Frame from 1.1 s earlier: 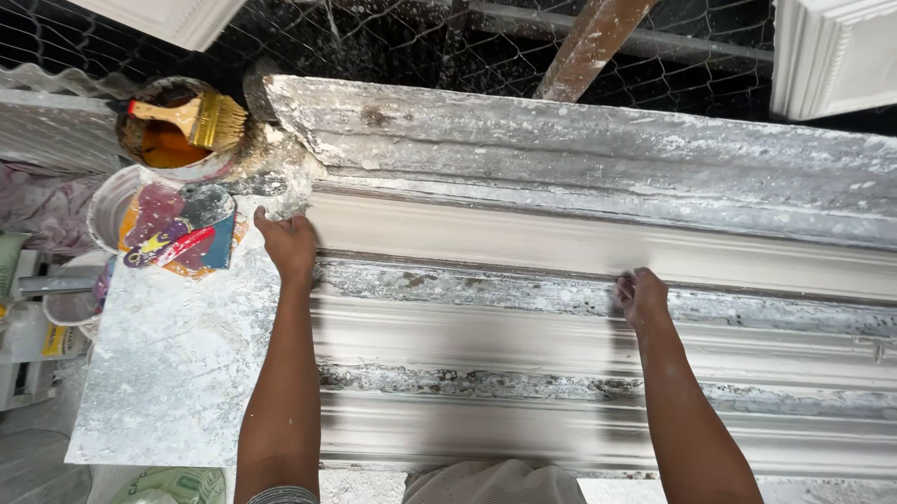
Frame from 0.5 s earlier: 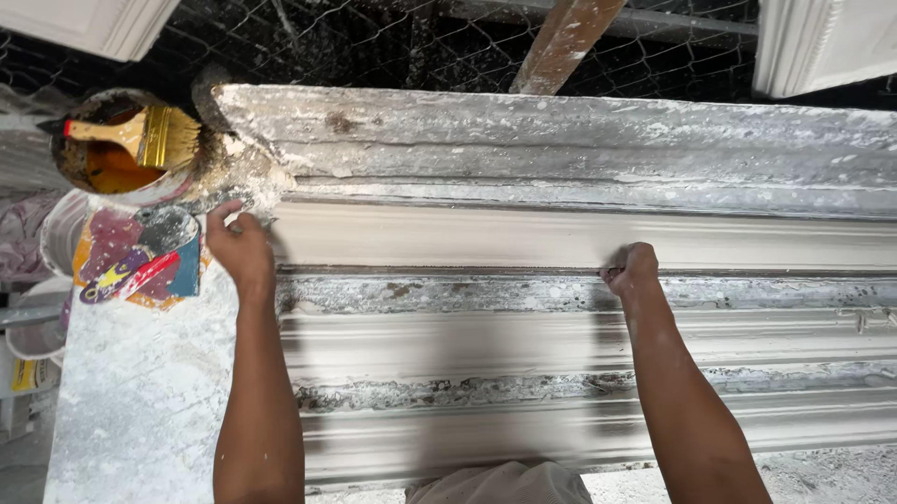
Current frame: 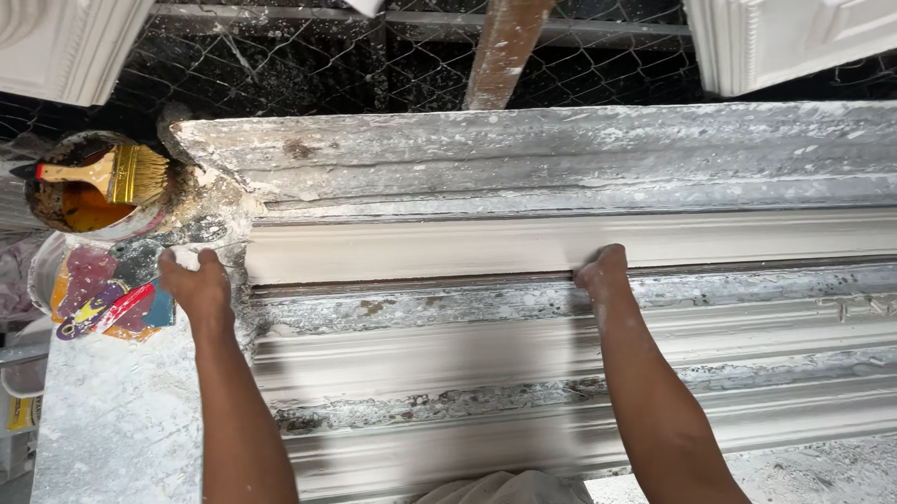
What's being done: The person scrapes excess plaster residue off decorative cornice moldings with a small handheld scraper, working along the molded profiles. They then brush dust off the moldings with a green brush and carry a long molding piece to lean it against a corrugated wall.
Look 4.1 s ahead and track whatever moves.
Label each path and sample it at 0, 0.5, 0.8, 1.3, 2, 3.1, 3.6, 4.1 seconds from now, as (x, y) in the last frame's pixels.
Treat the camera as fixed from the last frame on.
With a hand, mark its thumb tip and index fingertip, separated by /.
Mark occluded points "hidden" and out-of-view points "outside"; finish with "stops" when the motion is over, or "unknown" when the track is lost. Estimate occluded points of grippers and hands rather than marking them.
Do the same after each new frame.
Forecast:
long white plaster cornice molding: (575, 244) (613, 233) (636, 233) (712, 229) (713, 414) (891, 277) outside outside
left hand: (202, 241)/(170, 234) (556, 254)/(559, 258) (547, 223)/(550, 233) (537, 216)/(535, 226) (487, 418)/(486, 427) unknown
right hand: (599, 243)/(587, 246) (601, 225)/(577, 236) (637, 241)/(613, 245) outside outside outside outside outside

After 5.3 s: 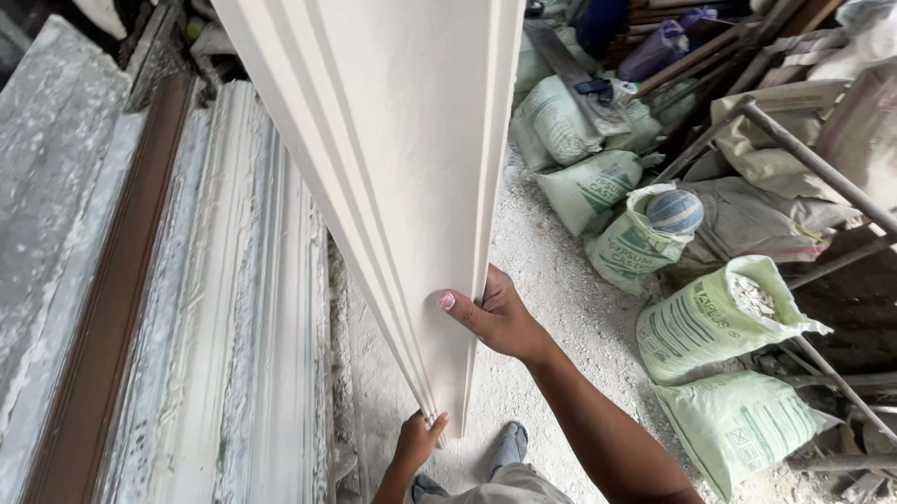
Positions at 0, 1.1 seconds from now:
long white plaster cornice molding: (413, 196) (755, 113)
right hand: (445, 301)/(442, 294) (724, 172)/(732, 132)

